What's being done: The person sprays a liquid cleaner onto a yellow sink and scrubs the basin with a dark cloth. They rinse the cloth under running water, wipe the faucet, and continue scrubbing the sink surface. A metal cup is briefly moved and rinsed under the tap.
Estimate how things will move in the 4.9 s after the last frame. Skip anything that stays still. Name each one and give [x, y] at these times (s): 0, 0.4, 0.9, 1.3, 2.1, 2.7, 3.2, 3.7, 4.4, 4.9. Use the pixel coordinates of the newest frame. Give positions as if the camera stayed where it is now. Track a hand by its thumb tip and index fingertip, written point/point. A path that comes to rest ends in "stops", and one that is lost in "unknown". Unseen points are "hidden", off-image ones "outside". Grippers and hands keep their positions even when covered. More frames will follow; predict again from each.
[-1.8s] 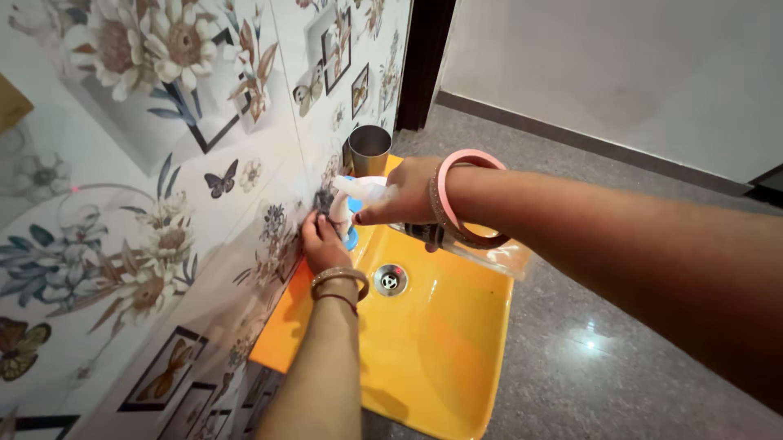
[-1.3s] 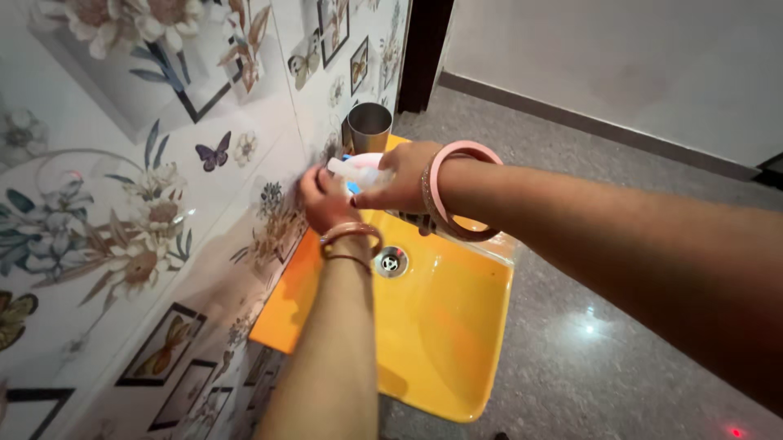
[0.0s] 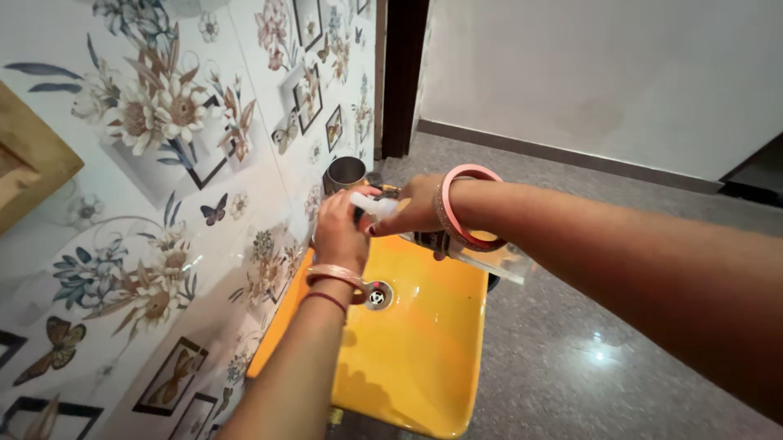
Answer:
clear spray bottle with black label: [438, 241] [444, 243] [441, 246] [443, 249] [457, 259] [417, 284] [393, 311] [394, 311] [389, 323] [362, 370]
dark scrubbing cloth: [365, 213] [360, 207] [312, 212] [334, 208] [386, 201] [322, 226] [294, 254] [289, 259] [281, 269] [285, 297]
left hand: [363, 213]/[365, 194] [362, 206]/[359, 192] [311, 210]/[307, 211] [357, 209]/[357, 193] [369, 228]/[379, 217] [328, 241]/[334, 228] [310, 273]/[300, 261] [299, 272]/[302, 272] [296, 295]/[292, 291] [295, 324]/[298, 329]
right hand: [370, 232]/[408, 228] [375, 222]/[407, 231] [370, 222]/[403, 228] [377, 220]/[403, 229] [388, 236]/[428, 251] [355, 252]/[383, 266] [325, 282]/[355, 283] [324, 286]/[350, 280] [313, 309]/[347, 305] [276, 364]/[319, 340]

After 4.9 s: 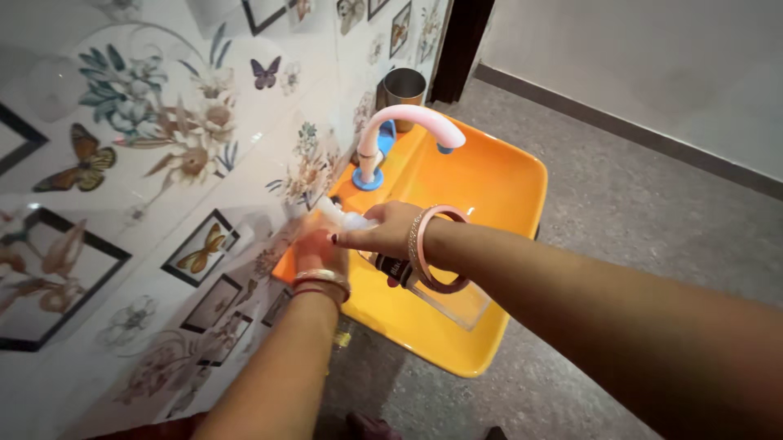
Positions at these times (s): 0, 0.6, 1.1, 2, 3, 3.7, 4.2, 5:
clear spray bottle with black label: [404, 270] [407, 295] [431, 343] [532, 334] [517, 269] [513, 251] [514, 249] [534, 202]
dark scrubbing cloth: [334, 203] [326, 224] [318, 283] [397, 279] [434, 288] [425, 232] [409, 215] [451, 175]
left hand: [339, 229]/[339, 235] [322, 245]/[320, 239] [317, 288]/[318, 277] [382, 282]/[380, 278] [430, 302]/[428, 291] [414, 226]/[411, 228] [408, 237]/[404, 224] [447, 177]/[444, 177]
right hand: [334, 242]/[367, 239] [333, 277]/[364, 262] [361, 340]/[391, 321] [480, 318]/[482, 313] [476, 248]/[485, 267] [470, 224]/[486, 243] [470, 219]/[485, 241] [502, 163]/[506, 189]

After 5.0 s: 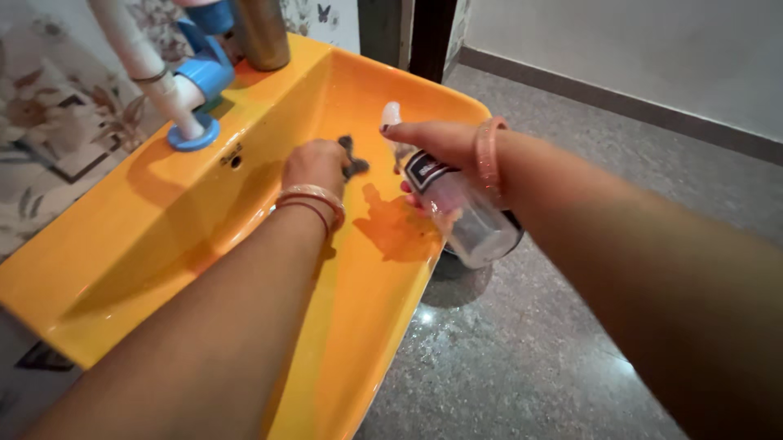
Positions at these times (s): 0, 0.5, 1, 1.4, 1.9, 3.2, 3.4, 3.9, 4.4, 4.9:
clear spray bottle with black label: [443, 189] [445, 184] [436, 201] [474, 164] [468, 169] [473, 165] [482, 164] [564, 166] [498, 202] [473, 227]
dark scrubbing cloth: [350, 160] [358, 130] [367, 99] [367, 81] [366, 52] [438, 52] [446, 58] [428, 123] [411, 185] [368, 218]
left hand: [343, 162]/[342, 164] [404, 166]/[397, 164] [371, 111]/[374, 108] [442, 134]/[443, 133] [377, 72]/[377, 45] [428, 94]/[433, 86] [448, 89]/[450, 84] [494, 126]/[501, 117] [401, 202]/[410, 187] [356, 243]/[363, 230]
right hand: [383, 129]/[400, 170] [405, 113]/[412, 165] [403, 111]/[411, 151] [445, 86]/[438, 129] [438, 88]/[445, 125] [444, 97]/[447, 132] [453, 93]/[455, 129] [486, 88]/[499, 130] [415, 134]/[440, 162] [391, 177]/[423, 188]

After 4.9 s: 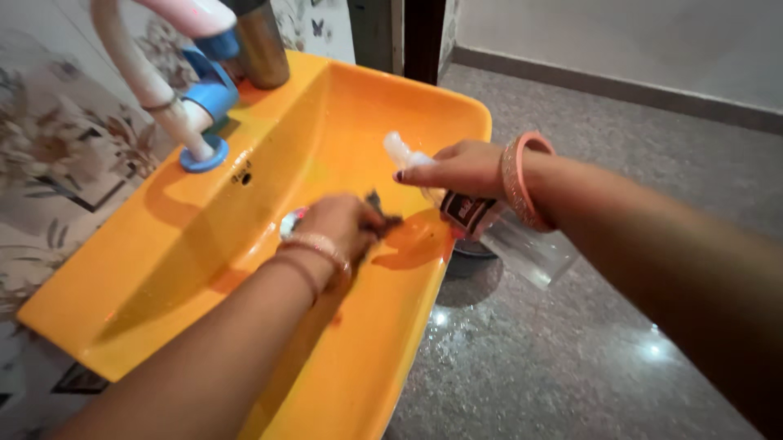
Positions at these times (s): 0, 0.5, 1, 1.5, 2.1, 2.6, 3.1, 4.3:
clear spray bottle with black label: [481, 218] [477, 220] [230, 166] [10, 172] [43, 189] stops
dark scrubbing cloth: [378, 218] [343, 258] [330, 277] [330, 277] [330, 277] [354, 256] [387, 194] [351, 140]
left hand: [369, 242]/[375, 229] [329, 277]/[338, 264] [126, 231]/[111, 213] [11, 245]/[46, 214] [48, 243]/[38, 252] [338, 294]/[333, 260] [368, 201]/[369, 198] [336, 134]/[338, 136]
right hand: [401, 175]/[430, 185] [397, 188]/[426, 187] [125, 151]/[159, 98] outside [279, 161]/[291, 131] [413, 191]/[411, 181] [410, 188]/[420, 165] [424, 185]/[426, 161]

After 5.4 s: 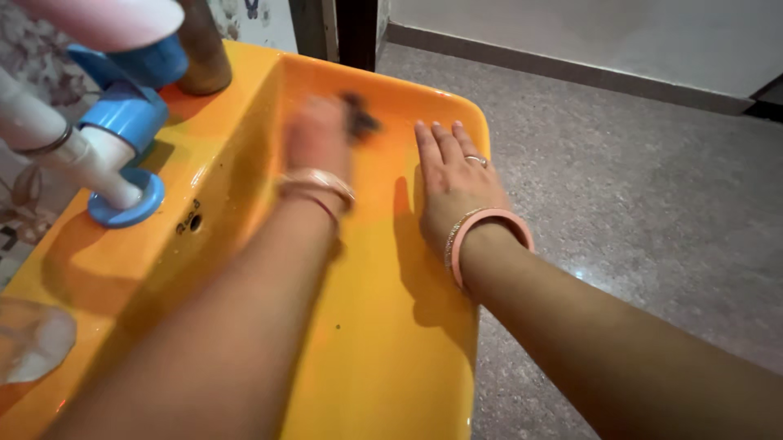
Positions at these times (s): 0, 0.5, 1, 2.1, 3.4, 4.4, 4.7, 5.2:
dark scrubbing cloth: [355, 117] [385, 129] [305, 218] [289, 259] [376, 302] outside [395, 302] [331, 357]
left hand: [346, 122]/[345, 123] [371, 125]/[370, 125] [282, 227]/[292, 217] [204, 399]/[200, 387] [199, 383]/[192, 388] [250, 388]/[241, 378] [245, 378]/[238, 369] [210, 386]/[213, 372]
right hand: [433, 189]/[427, 125] [430, 189]/[425, 119] [432, 192]/[419, 134] [296, 285]/[267, 248] [396, 358]/[368, 314] outside [404, 330]/[396, 316] outside/[208, 428]

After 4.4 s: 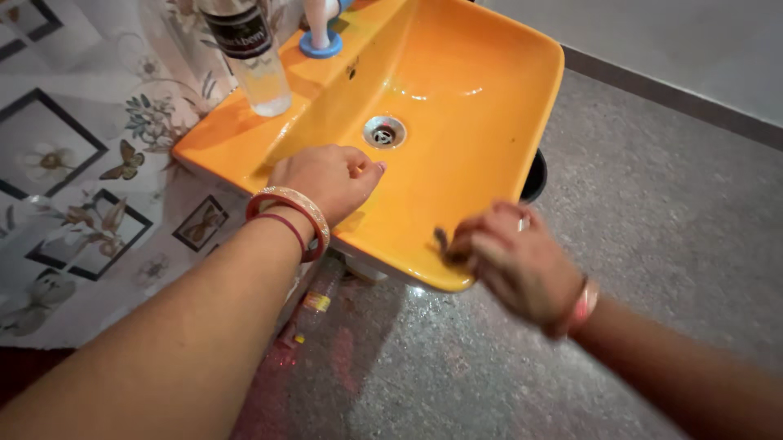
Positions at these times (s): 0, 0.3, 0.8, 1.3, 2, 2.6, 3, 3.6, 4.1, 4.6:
clear spray bottle with black label: [240, 34] [240, 34] [240, 34] [240, 34] [140, 31] [141, 31] [143, 33] [170, 37] [178, 33] [169, 33]
dark scrubbing cloth: [449, 248] [477, 170] [418, 197] [361, 223] hidden hidden [262, 66] [269, 58] [274, 51] [295, 108]
left hand: [379, 170]/[364, 177] [377, 164]/[363, 171] [365, 149]/[356, 157] [305, 120]/[224, 93] [233, 83]/[158, 85] [237, 64]/[157, 70] [242, 64]/[178, 70] [251, 69]/[188, 80] [250, 71]/[165, 67] [236, 70]/[149, 44]
right hand: [470, 254]/[454, 245] [488, 170]/[479, 171] [336, 232]/[324, 216] [372, 236]/[341, 215] [259, 139]/[236, 100] [264, 144]/[250, 106] [281, 99]/[264, 63] [274, 121]/[257, 86] [289, 105]/[281, 62] [247, 193]/[227, 172]

